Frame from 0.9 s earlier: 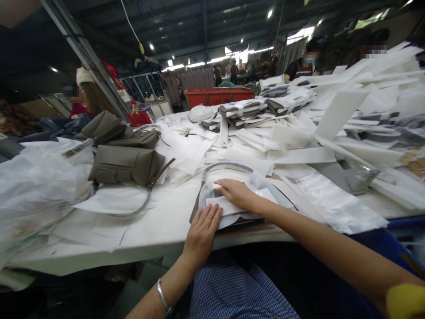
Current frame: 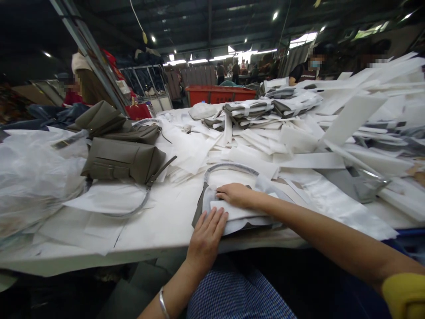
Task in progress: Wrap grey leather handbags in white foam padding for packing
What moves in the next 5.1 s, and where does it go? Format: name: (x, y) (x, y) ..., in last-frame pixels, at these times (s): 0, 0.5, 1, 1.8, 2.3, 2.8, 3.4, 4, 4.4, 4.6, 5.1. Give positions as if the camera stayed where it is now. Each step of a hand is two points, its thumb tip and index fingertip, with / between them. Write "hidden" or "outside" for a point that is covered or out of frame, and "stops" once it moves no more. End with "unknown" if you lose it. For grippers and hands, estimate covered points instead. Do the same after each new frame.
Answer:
grey leather handbag: (232, 204) (239, 203) (241, 203) (241, 204) (240, 202) (239, 196) (237, 196) (237, 193) (226, 186) (227, 188) (248, 204)
white foam pad: (236, 210) (249, 205) (246, 205) (245, 205) (243, 202) (237, 187) (233, 186) (234, 184) (221, 172) (222, 175) (256, 211)
clear plastic strip: hidden hidden hidden hidden (333, 201) (303, 232) (277, 239) (280, 231) (242, 225) (245, 236) (246, 251)
left hand: (217, 229)/(228, 214) (222, 233)/(231, 215) (231, 236)/(232, 214) (226, 231)/(231, 214) (225, 230)/(227, 213) (218, 221)/(214, 202) (218, 219)/(211, 200) (217, 219)/(211, 201) (213, 215)/(199, 198) (215, 214)/(203, 197) (236, 234)/(244, 222)
right hand: (216, 195)/(216, 195) (246, 237)/(234, 216) (244, 230)/(232, 212) (255, 226)/(239, 213) (331, 222)/(324, 215) (305, 259)/(297, 253) (259, 219)/(256, 202) (266, 197)/(265, 199) (231, 181)/(227, 177) (233, 219)/(230, 201) (261, 239)/(251, 237)

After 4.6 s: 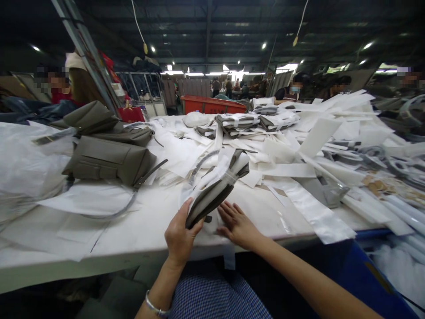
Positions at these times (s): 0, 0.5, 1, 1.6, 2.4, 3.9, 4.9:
grey leather handbag: (214, 190) (231, 205) (241, 216) (241, 217) (241, 221) (237, 216) (242, 215)
white foam pad: (210, 177) (239, 211) (248, 226) (248, 225) (244, 224) (243, 221) (252, 222)
clear plastic strip: (228, 237) (227, 247) (218, 190) (219, 188) (219, 206) (210, 204) (226, 234)
left hand: (201, 215)/(190, 198) (220, 233)/(228, 222) (230, 250)/(241, 240) (229, 248)/(239, 237) (231, 248)/(239, 235) (232, 247)/(238, 234) (227, 244)/(228, 230)
right hand: (218, 221)/(216, 203) (241, 235)/(232, 233) (213, 187)/(219, 188) (222, 182)/(224, 179) (218, 198)/(217, 204) (202, 183)/(201, 184) (240, 267)/(227, 267)

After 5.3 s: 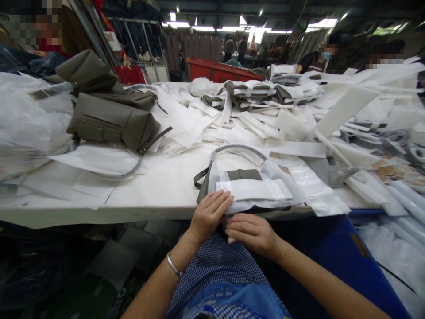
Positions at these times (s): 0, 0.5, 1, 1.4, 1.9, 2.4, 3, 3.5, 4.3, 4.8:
grey leather handbag: (243, 184) (245, 185) (246, 186) (248, 186) (250, 186) (247, 183) (244, 189) (244, 177) stops
white foam pad: (252, 190) (253, 189) (254, 190) (255, 190) (257, 191) (255, 189) (244, 191) (251, 180) stops
left hand: (230, 214)/(233, 197) (232, 220)/(233, 198) (223, 209)/(234, 200) (223, 209)/(234, 199) (223, 210)/(234, 199) (224, 210)/(233, 200) (223, 205)/(232, 196) (224, 199)/(232, 189) (224, 199)/(233, 190) (222, 198)/(226, 192)
right hand: (233, 244)/(227, 235) (237, 207)/(230, 197) (246, 234)/(235, 229) (235, 223)/(226, 222) (233, 232)/(225, 231) (238, 206)/(231, 195) (224, 175)/(219, 176) (241, 218)/(230, 214) (241, 220)/(229, 220) (232, 184)/(227, 186)

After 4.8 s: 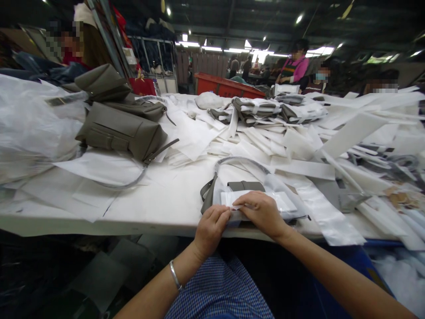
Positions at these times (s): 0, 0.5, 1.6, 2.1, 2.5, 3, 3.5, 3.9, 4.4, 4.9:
white foam pad: (258, 199) (264, 201) (254, 200) (254, 200) (254, 201) (254, 201) (254, 199) (243, 200) (252, 201) (252, 200)
right hand: (239, 203)/(234, 206) (229, 200)/(233, 199) unknown

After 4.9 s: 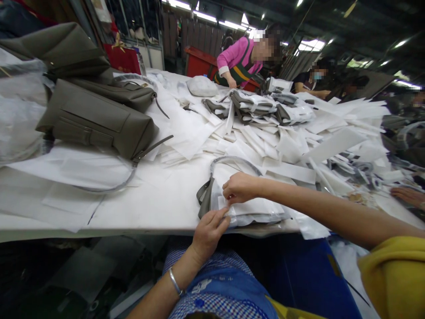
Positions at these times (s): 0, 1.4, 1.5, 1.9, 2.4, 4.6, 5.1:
right hand: (230, 202)/(231, 201) (220, 193)/(223, 186) (220, 189)/(222, 184) (222, 193)/(219, 188) (220, 187)/(220, 190) (350, 192)/(343, 187) (350, 194)/(348, 195)

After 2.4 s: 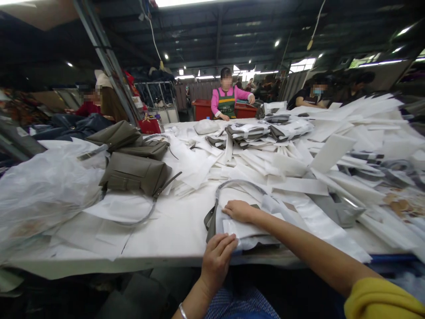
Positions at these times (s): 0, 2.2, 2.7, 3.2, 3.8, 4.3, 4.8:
grey leather handbag: (247, 226) hidden hidden (260, 197) stops
hang tag with string: hidden hidden (398, 201) outside (307, 221) (308, 246) (290, 246)
right hand: (223, 211)/(225, 214) (367, 199)/(359, 195) (383, 202)/(382, 203) (403, 187)/(391, 195) (323, 212)/(315, 219) (322, 220)/(308, 225) (281, 229)/(271, 219)

